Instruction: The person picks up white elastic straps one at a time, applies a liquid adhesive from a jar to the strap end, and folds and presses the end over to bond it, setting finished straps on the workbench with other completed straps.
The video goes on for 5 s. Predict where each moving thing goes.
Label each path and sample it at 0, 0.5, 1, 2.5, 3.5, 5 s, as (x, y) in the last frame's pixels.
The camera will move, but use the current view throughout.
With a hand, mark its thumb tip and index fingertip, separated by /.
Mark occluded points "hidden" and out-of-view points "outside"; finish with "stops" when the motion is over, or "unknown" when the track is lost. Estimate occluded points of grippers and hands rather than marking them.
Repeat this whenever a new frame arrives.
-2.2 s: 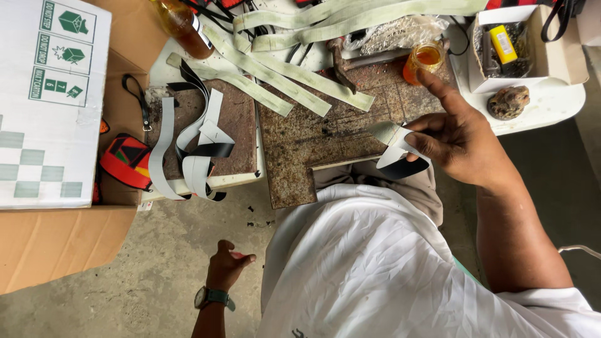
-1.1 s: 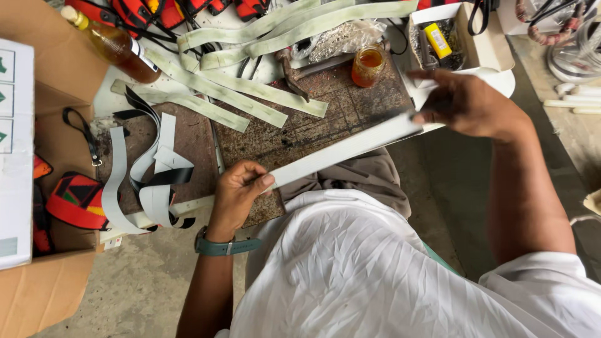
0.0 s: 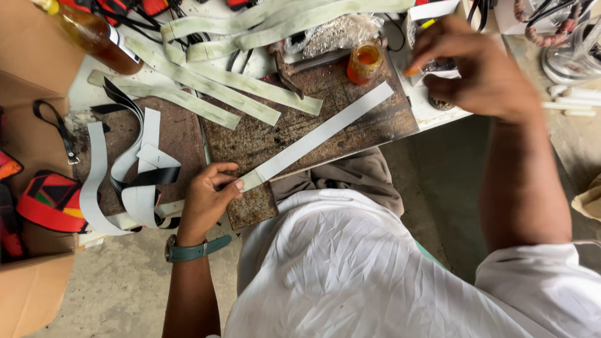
left hand: (242, 184)/(237, 170) (236, 185)/(232, 180) (238, 184)/(233, 182) (236, 185)/(228, 179) (220, 192)/(211, 185) (236, 190)/(235, 182)
right hand: (433, 88)/(414, 64) (389, 137)/(384, 88) (363, 164)/(354, 108) (399, 109)/(384, 61) (289, 217)/(252, 169) (407, 67)/(373, 57)

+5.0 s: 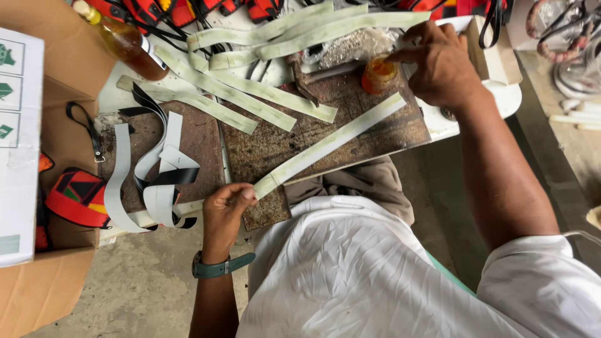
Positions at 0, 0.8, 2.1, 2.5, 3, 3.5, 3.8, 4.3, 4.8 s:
left hand: (251, 192)/(251, 185) (249, 187)/(241, 181) (252, 190)/(243, 180) (255, 191)/(247, 183) (256, 195)/(248, 188) (249, 191)/(246, 185) (249, 191)/(245, 185) (250, 188)/(244, 180) (250, 184)/(245, 175)
right hand: (421, 79)/(387, 69) (400, 166)/(388, 112) (324, 201)/(290, 164) (352, 175)/(324, 147) (405, 155)/(391, 114) (396, 98)/(394, 83) (388, 90)/(383, 75) (364, 190)/(351, 134) (315, 217)/(291, 164)

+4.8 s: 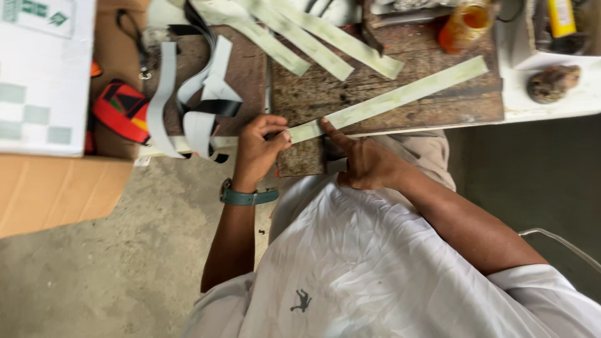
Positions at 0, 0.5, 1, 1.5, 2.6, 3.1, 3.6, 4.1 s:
white elastic strap: (387, 101) (390, 100) (388, 100) (379, 103) outside outside stops
left hand: (288, 130)/(285, 120) (294, 136)/(290, 126) (293, 137)/(291, 130) (288, 140)/(282, 125) outside outside (241, 45)/(223, 41) (219, 53)/(201, 51)
right hand: (348, 178)/(335, 118) (357, 159)/(332, 115) (410, 145)/(387, 84) (478, 134)/(478, 66) outside unknown

